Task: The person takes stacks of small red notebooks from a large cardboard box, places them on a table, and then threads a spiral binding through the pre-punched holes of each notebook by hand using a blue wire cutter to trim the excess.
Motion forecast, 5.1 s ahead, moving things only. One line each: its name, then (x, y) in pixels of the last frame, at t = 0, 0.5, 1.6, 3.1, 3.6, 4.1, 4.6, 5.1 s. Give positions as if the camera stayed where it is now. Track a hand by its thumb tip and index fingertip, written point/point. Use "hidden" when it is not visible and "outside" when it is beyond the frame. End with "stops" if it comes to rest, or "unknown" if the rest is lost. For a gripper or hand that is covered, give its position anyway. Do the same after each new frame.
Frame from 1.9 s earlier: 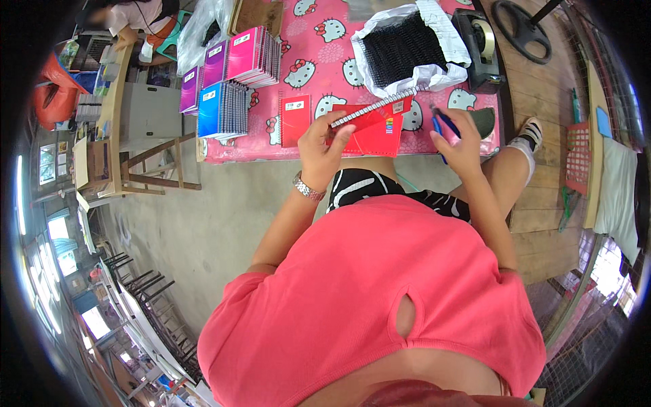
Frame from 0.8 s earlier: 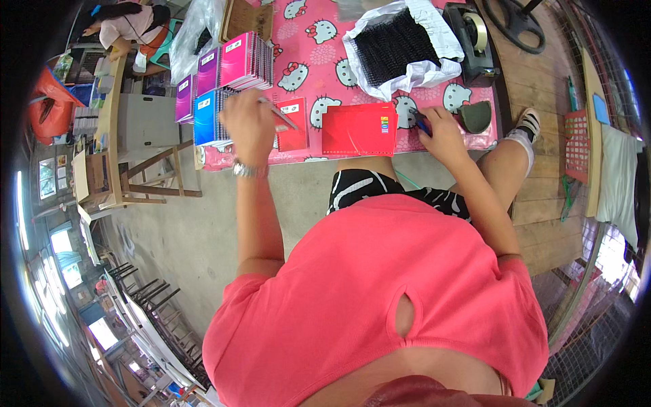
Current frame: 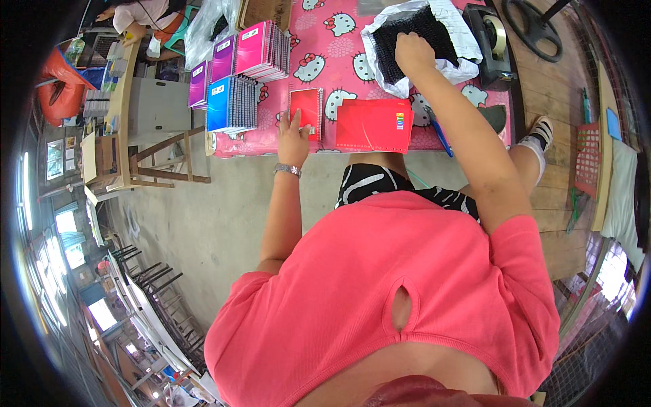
dark green rubber pad: (493, 118) (493, 118) (493, 118) (425, 128) (427, 118) (422, 116) (435, 103) (490, 122)
small red notebook: (373, 125) (373, 125) (378, 119) (377, 126) (380, 126) (377, 125) (379, 119) (387, 103)
black spiral coil: hidden hidden (452, 129) (467, 166) (445, 154) (422, 139) (391, 120) (389, 97)
left hand: (309, 127)/(297, 109) (348, 128)/(344, 113) (394, 127)/(393, 118) (393, 141)/(389, 122) (392, 138)/(386, 119) (380, 131)/(370, 112) (368, 123)/(359, 108) (354, 116)/(352, 103)
right hand: (402, 42)/(402, 43) (393, 43)/(400, 36) (429, 131)/(424, 122) (432, 149)/(412, 129) (426, 138)/(416, 113) (422, 137)/(406, 111) (434, 120)/(426, 103) (438, 135)/(446, 115)

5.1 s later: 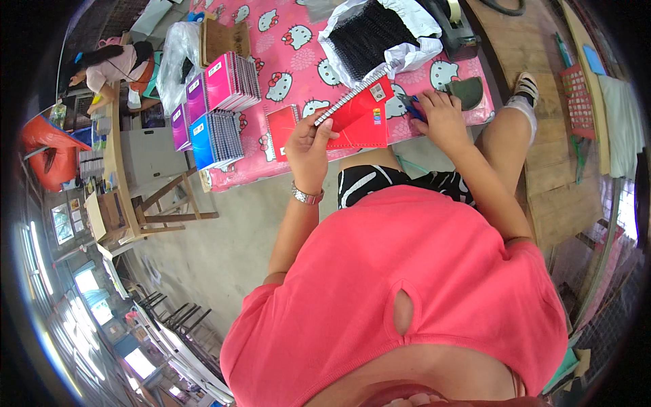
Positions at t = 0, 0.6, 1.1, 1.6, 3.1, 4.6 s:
blue-handled wire cutter: (413, 107) (352, 143) (365, 158) (400, 94) (419, 116) hidden
dark green rubber pad: (466, 93) (466, 93) (466, 93) (466, 93) (466, 93) (402, 127)
small red notebook: (356, 103) (359, 103) (347, 103) (282, 133) stops
small red notebook: (362, 131) (362, 131) (362, 131) (362, 131) (344, 115) (351, 124)
black spiral coil: (351, 97) (352, 97) (345, 101) (263, 136) stops
black spiral coil: hidden hidden hidden hidden (399, 111) (427, 146)
left hand: (328, 123)/(323, 112) (327, 127)/(323, 116) (325, 132)/(321, 123) (270, 151)/(266, 148) (358, 122)/(362, 111) (368, 134)/(362, 116)
right hand: (419, 120)/(422, 98) (363, 157)/(354, 122) (360, 156)/(349, 149) (399, 93)/(401, 80) (399, 117)/(389, 105) (422, 138)/(391, 124)

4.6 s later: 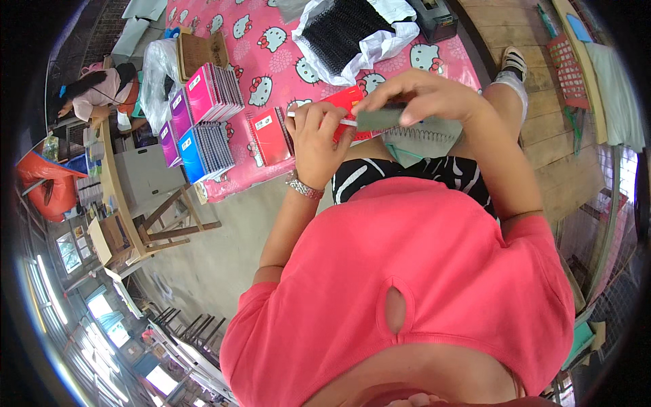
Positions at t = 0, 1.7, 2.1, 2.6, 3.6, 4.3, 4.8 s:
blue-handled wire cutter: hidden (395, 94) (397, 94) (335, 137) (401, 105) stops
dark green rubber pad: (382, 117) (450, 70) stops
small red notebook: (334, 120) (334, 99) (338, 96) (339, 97) (271, 128) (269, 135) (269, 136)
small red notebook: (344, 101) (344, 101) (344, 101) (344, 101) (344, 101) (344, 101) (335, 114)
black spiral coil: (412, 133) (324, 91) (330, 89) (331, 92) (287, 127) stops
left hand: (352, 127)/(343, 110) (308, 117)/(302, 108) (314, 121)/(303, 112) (312, 123)/(307, 111) (274, 128)/(263, 111) (271, 141)/(259, 124) (357, 143)/(356, 128)
right hand: (405, 126)/(372, 115) (417, 99)/(415, 73) (399, 114)/(399, 80) (348, 151)/(330, 119) (327, 43)/(326, 34) (328, 31)/(329, 30) (335, 14)/(338, 11)

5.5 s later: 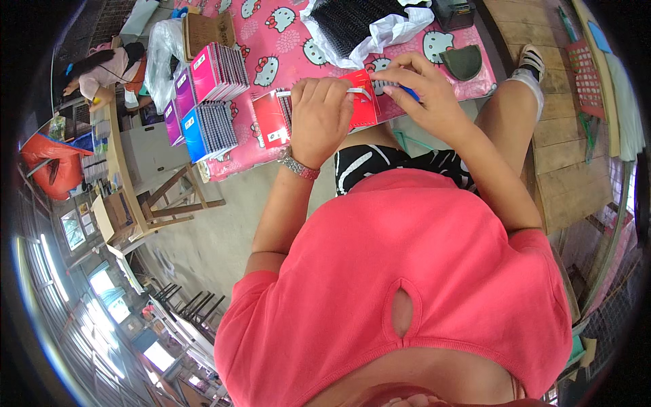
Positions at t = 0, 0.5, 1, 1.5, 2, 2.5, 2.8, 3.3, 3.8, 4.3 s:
dark green rubber pad: (462, 62) (462, 62) (462, 62) (391, 100) (388, 86) (362, 90) (334, 104) (434, 42) (445, 55) (446, 51)
small red notebook: (328, 93) (333, 93) (332, 99) (342, 100) (354, 101) (350, 104) (328, 95) (343, 73) (344, 61) (345, 64)
black spiral coil: (390, 85) (396, 96) (407, 103) (425, 124) (402, 116) (388, 112) hidden hidden hidden hidden
left hand: (348, 96)/(348, 85) (361, 100)/(359, 85) (363, 109)/(361, 94) (361, 114)/(353, 97) (365, 114)/(353, 91) (346, 109)/(336, 88) (317, 91)/(302, 73) (310, 74)/(297, 68) (312, 73)/(301, 69) (308, 76)/(305, 73)
right hand: (389, 89)/(376, 76) (382, 105)/(372, 88) (417, 64)/(422, 52) (403, 107)/(371, 85) (397, 109)/(371, 92) (364, 109)/(345, 93) (329, 99)/(320, 90) (397, 51)/(406, 39) (398, 67)/(404, 45) (407, 91)/(413, 66)

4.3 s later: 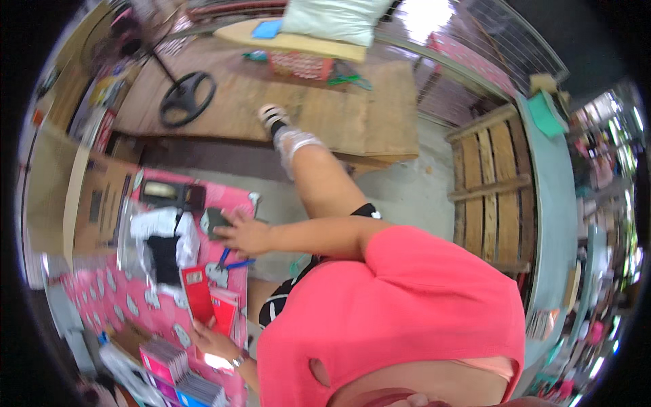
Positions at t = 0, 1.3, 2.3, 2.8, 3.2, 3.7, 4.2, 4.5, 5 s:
blue-handled wire cutter: (230, 261) (227, 319) (221, 288) stops
small red notebook: (197, 295) (194, 297) (218, 355) (203, 361) stops
small red notebook: (224, 311) (224, 311) (224, 311) (218, 316) (215, 316) (216, 315) (213, 318) (213, 326) (215, 328)
black spiral coil: hidden (190, 302) (212, 367) (203, 371) hidden hidden hidden hidden hidden
black spiral coil: hidden hidden hidden hidden (215, 282) (222, 281) (226, 287) (221, 290) (220, 298)
left hand: (194, 321)/(192, 320) (213, 321)/(204, 317) (233, 367)/(228, 372) (243, 317)/(232, 313) (239, 321)/(230, 315) (240, 320)/(229, 314) (232, 324)/(224, 316) (223, 325)/(210, 316) (223, 317)/(214, 316)
right hand: (238, 261)/(222, 246) (235, 310)/(228, 311) (173, 273)/(171, 267) (161, 265)/(157, 261) (212, 292)/(205, 291) (224, 288)/(216, 287) (227, 294)/(218, 295) (221, 296)/(211, 296) (227, 294)/(218, 299)

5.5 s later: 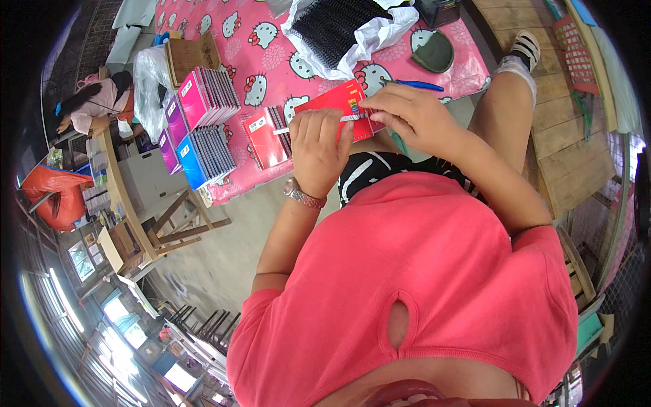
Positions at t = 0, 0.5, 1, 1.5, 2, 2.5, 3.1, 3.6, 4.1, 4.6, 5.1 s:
blue-handled wire cutter: (411, 86) (411, 86) (411, 86) (411, 86) (411, 86) (411, 86) (411, 86) (387, 107) (322, 139) (391, 89) (393, 97)
dark green rubber pad: (433, 52) (433, 52) (377, 118) (366, 106) (352, 99) (337, 104) (437, 59) (436, 52) stops
small red notebook: (321, 124) (321, 126) (324, 128) (333, 126) (332, 124) (331, 124) (327, 96) (334, 92) (330, 89) (248, 134) (262, 140)
black spiral coil: (374, 114) (374, 122) (414, 132) (387, 130) (365, 126) (343, 126) (319, 97) (323, 86) (317, 89) (243, 136) (276, 135)
left hand: (348, 124)/(342, 114) (355, 130)/(350, 114) (349, 135)/(336, 120) (348, 133)/(331, 116) (329, 130)/(310, 118) (324, 131)/(306, 118) (300, 122)/(294, 113) (301, 120)/(292, 111) (298, 125)/(292, 112) (217, 148)/(217, 139) (267, 137)/(252, 122)
right hand: (381, 120)/(370, 109) (378, 104)/(368, 82) (392, 125)/(371, 105) (388, 124)/(362, 109) (374, 121)/(347, 106) (361, 124)/(338, 110) (437, 75)/(434, 53) (396, 122)/(389, 90) (336, 155)/(325, 123) (390, 106)/(389, 84) (351, 16)/(352, 10)

